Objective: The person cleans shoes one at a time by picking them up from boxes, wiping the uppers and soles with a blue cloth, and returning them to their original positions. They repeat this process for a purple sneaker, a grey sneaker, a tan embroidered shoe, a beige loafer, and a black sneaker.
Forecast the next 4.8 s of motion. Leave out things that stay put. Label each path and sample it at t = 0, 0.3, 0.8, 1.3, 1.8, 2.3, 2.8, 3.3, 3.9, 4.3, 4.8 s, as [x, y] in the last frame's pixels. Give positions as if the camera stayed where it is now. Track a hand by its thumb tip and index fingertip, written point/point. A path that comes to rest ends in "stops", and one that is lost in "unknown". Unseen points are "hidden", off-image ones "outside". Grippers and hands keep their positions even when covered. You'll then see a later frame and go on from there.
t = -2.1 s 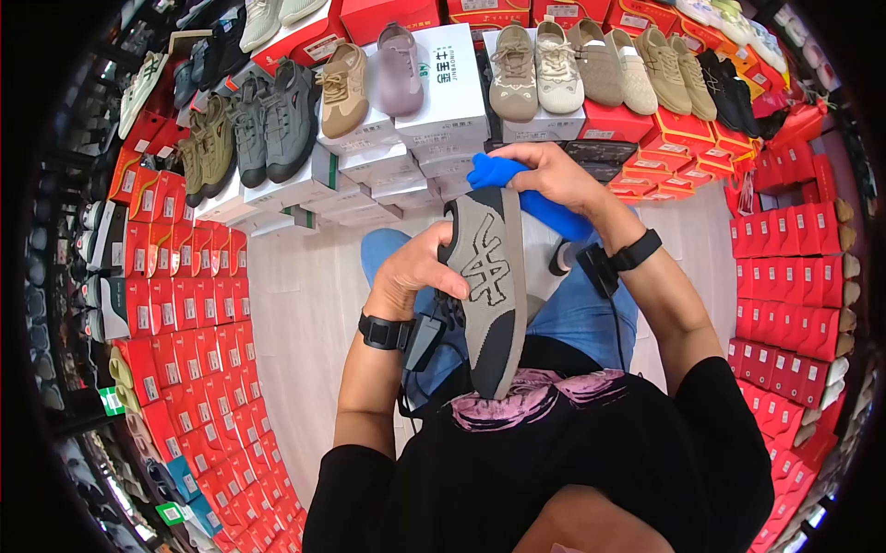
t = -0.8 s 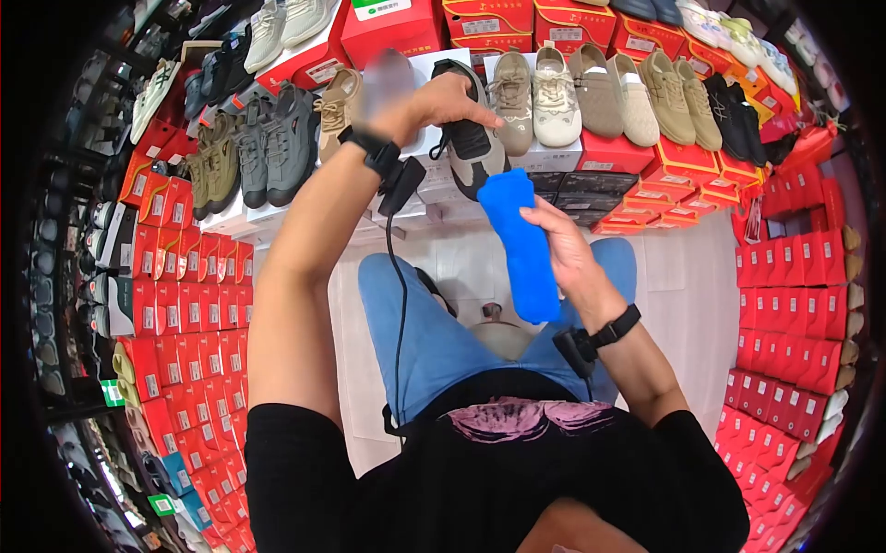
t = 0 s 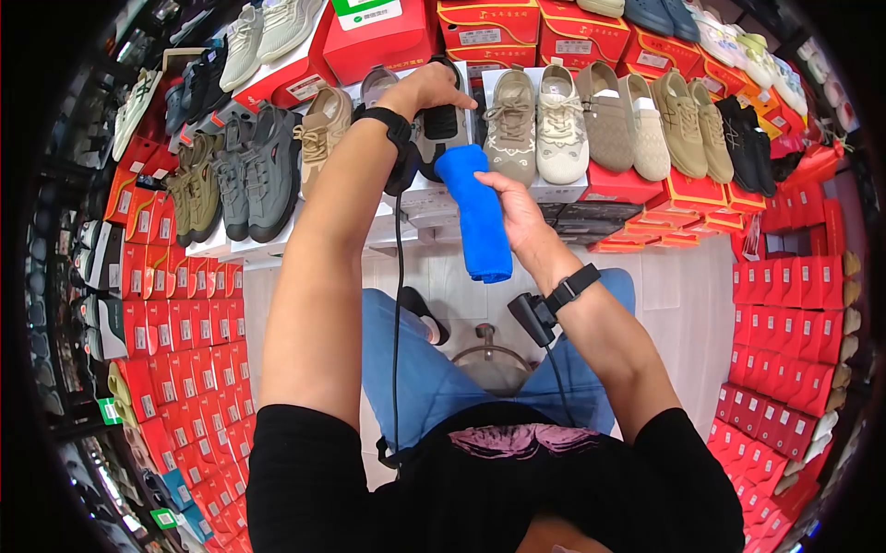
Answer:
blue cloth: [478, 213] [495, 230] [539, 258] [523, 237] [591, 308] [598, 345] [461, 311] [613, 342] [496, 320] [568, 305] [513, 312]
tan embroidered shoe: [511, 124] [511, 124] [509, 135] [504, 136] [544, 203] [505, 284] [508, 344] [442, 300] [422, 283] [430, 282] [414, 285]
left hand: [475, 110]/[447, 96] [467, 86]/[448, 66] [540, 124]/[518, 97] [536, 125]/[515, 103] [554, 212]/[532, 173] [494, 307]/[492, 269] [487, 380]/[484, 344] [443, 343]/[423, 314] [447, 335]/[426, 299] [430, 312]/[400, 288] [427, 307]/[403, 290]
right hand: [478, 170]/[464, 177] [496, 195]/[481, 189] [552, 228]/[541, 220] [539, 207]/[522, 198] [610, 281]/[598, 258] [607, 331]/[602, 289] [481, 306]/[431, 297] [566, 360]/[534, 348] [475, 337]/[443, 318] [559, 310]/[531, 292] [468, 329]/[441, 313]

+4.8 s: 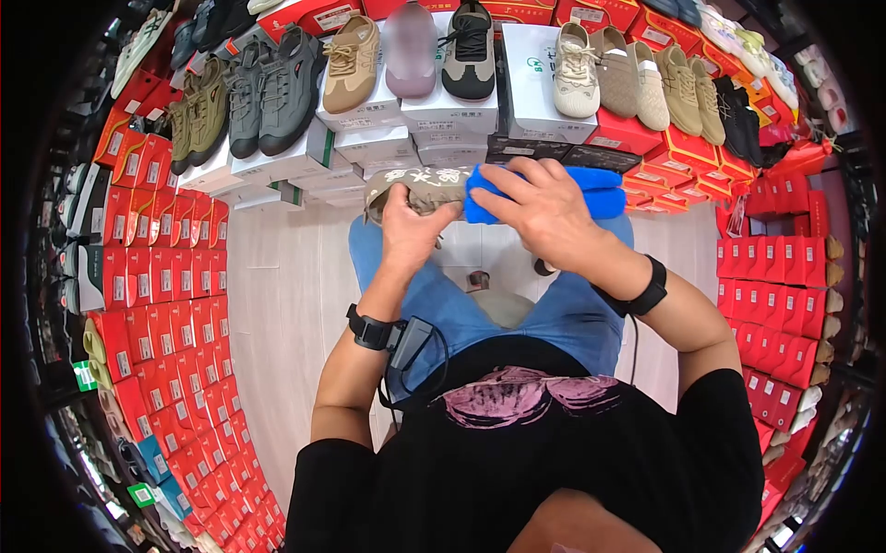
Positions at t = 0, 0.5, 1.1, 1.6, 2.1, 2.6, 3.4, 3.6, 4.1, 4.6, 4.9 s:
blue cloth: [554, 194] [568, 172] [534, 140] [518, 151] [542, 182] [507, 140] [500, 154] [472, 169] [494, 260] [529, 243] [537, 234]
tan embroidered shoe: [436, 192] [458, 189] [473, 174] [453, 158] [478, 187] [459, 166] [452, 161] [435, 148] [425, 136] [418, 140] [423, 172]
left hand: [457, 202]/[429, 189] [468, 198]/[440, 182] [458, 175]/[461, 167] [438, 164]/[446, 155] [441, 174]/[468, 165] [417, 166]/[456, 154] [409, 158]/[442, 143] [401, 154]/[430, 138] [374, 142]/[405, 119] [379, 157]/[406, 131] [380, 183]/[423, 153]
right hand: [507, 213]/[483, 192] [555, 177]/[524, 147] [538, 162]/[537, 119] [533, 174]/[517, 134] [485, 188]/[458, 164] [520, 153]/[496, 120] [512, 173]/[485, 139] [494, 191]/[467, 162] [483, 216]/[470, 210] [522, 195]/[496, 196] [523, 193]/[518, 171]

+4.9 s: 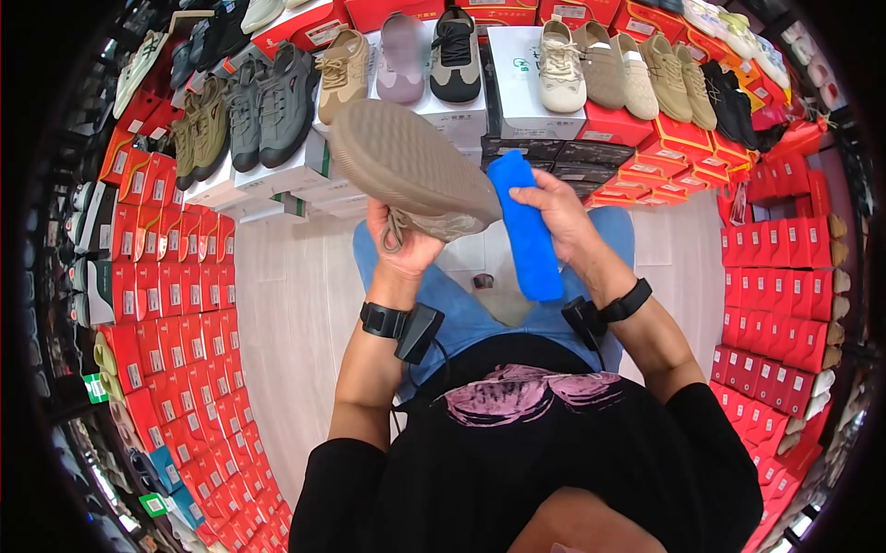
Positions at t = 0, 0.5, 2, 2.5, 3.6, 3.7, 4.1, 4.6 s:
blue cloth: [527, 227] [516, 223] [509, 241] [555, 162] [559, 235] [596, 229] [632, 252] [575, 180]
tan embroidered shoe: [413, 173] [432, 180] [451, 155] [464, 188] [505, 259] [530, 214] [561, 130] [536, 77]
left hand: [371, 186]/[411, 155] [393, 186]/[429, 160] [410, 164]/[437, 148] [440, 183]/[460, 174] [465, 238]/[501, 199] [500, 197]/[521, 166] [562, 121]/[542, 98] [541, 76]/[536, 58]
right hand: [510, 187]/[506, 167] [496, 187]/[494, 159] [527, 254]/[500, 233] [560, 177]/[523, 168] [546, 217]/[528, 190] [601, 213]/[580, 178] [650, 239]/[629, 191] [584, 158]/[572, 133]

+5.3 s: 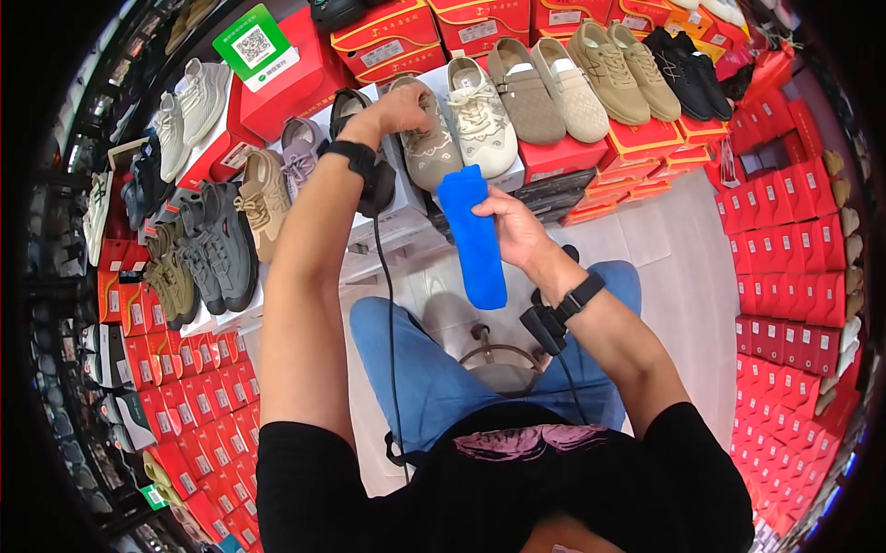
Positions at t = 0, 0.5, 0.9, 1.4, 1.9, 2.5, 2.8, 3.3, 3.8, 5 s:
blue cloth: [473, 236] [516, 352] [507, 375] [515, 365] [521, 350] [539, 283] [549, 226] [536, 203] [532, 196] [552, 166]
cream embroidered shoe: [480, 118] [480, 118] [480, 118] [480, 118] [480, 118] [480, 118] [480, 118] [479, 123] [484, 118] [506, 230]
left hand: [425, 126]/[428, 100] [445, 317]/[447, 304] [485, 346]/[500, 341] [490, 339]/[497, 334] [506, 318]/[503, 316] [517, 254]/[519, 253] [491, 177]/[496, 175] [505, 83]/[473, 74] [503, 97]/[476, 94] [550, 247]/[532, 240]
right hand: [476, 207]/[459, 185] [503, 323]/[493, 314] [486, 353]/[482, 322] [492, 352]/[500, 311] [507, 329]/[504, 326] [525, 259]/[519, 256] [543, 188]/[530, 190] [544, 163]/[521, 169] [539, 156]/[517, 167] [559, 185]/[550, 140]

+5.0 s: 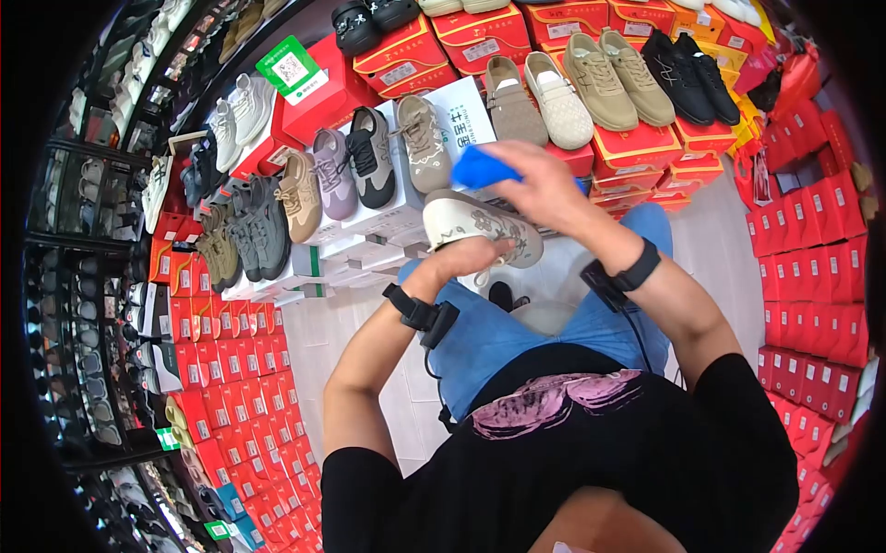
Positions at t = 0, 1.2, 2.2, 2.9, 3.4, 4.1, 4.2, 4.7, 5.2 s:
blue cloth: [487, 169] [513, 194] [498, 203] [482, 179] [477, 149] [473, 220] [482, 178] [489, 151] [473, 134]
cream embroidered shoe: [485, 228] [454, 238] [463, 232] [457, 203] [457, 198] [445, 206] [440, 204] [459, 225] [467, 196]
left hand: [514, 243]/[506, 238] [440, 204]/[472, 203] [400, 218]/[456, 195] [402, 217]/[443, 184] [399, 214]/[440, 183] [384, 224]/[429, 191] [380, 226]/[424, 191] [421, 219]/[446, 202] [420, 206]/[447, 176]
right hand: [497, 185]/[481, 147] [475, 212]/[440, 195] [482, 215]/[456, 201] [501, 202]/[490, 160] [496, 164]/[470, 130] [501, 223]/[463, 212] [515, 185]/[475, 165] [480, 162]/[441, 160] [505, 153]/[478, 120]

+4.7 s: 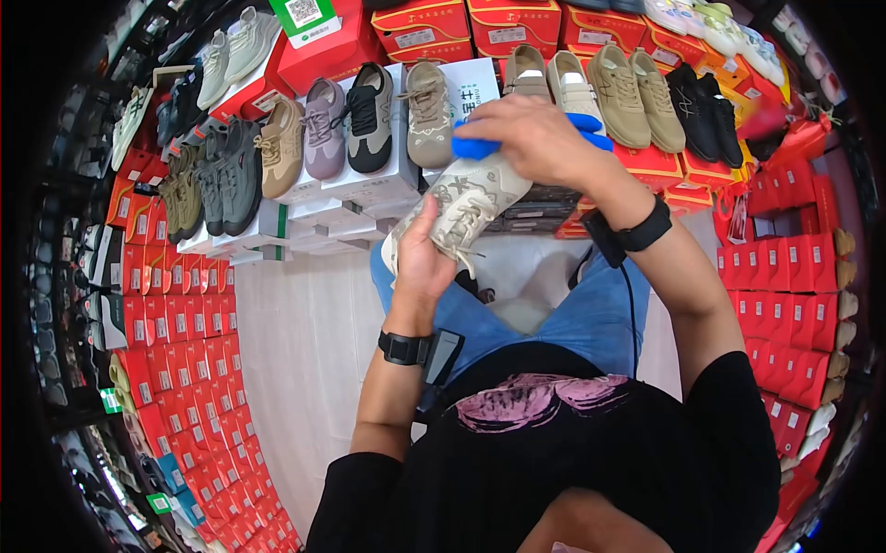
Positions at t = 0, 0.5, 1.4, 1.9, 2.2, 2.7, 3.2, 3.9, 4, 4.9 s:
blue cloth: [519, 138] [510, 116] [489, 274] [564, 195] [518, 243] [535, 250] [533, 208] [622, 270] [608, 270] [519, 192]
cream embroidered shoe: [461, 207] [475, 178] [410, 136] [425, 186] [440, 247] [487, 257] [478, 236] [490, 181] [499, 170] [489, 105]
left hand: [427, 194]/[454, 181] [425, 179]/[461, 153] [373, 156]/[395, 128] [378, 188]/[416, 163] [423, 228]/[443, 207] [436, 217]/[473, 211] [435, 207]/[477, 200] [481, 149]/[495, 158] [524, 153]/[517, 167] [513, 90]/[494, 82]
right hand: [505, 146]/[466, 135] [536, 144]/[523, 103] [463, 232]/[442, 237] [557, 146]/[521, 153] [497, 216]/[485, 201] [513, 225]/[501, 183] [564, 233]/[540, 201] [626, 258]/[622, 203] [613, 254]/[605, 203] [520, 154]/[497, 163]

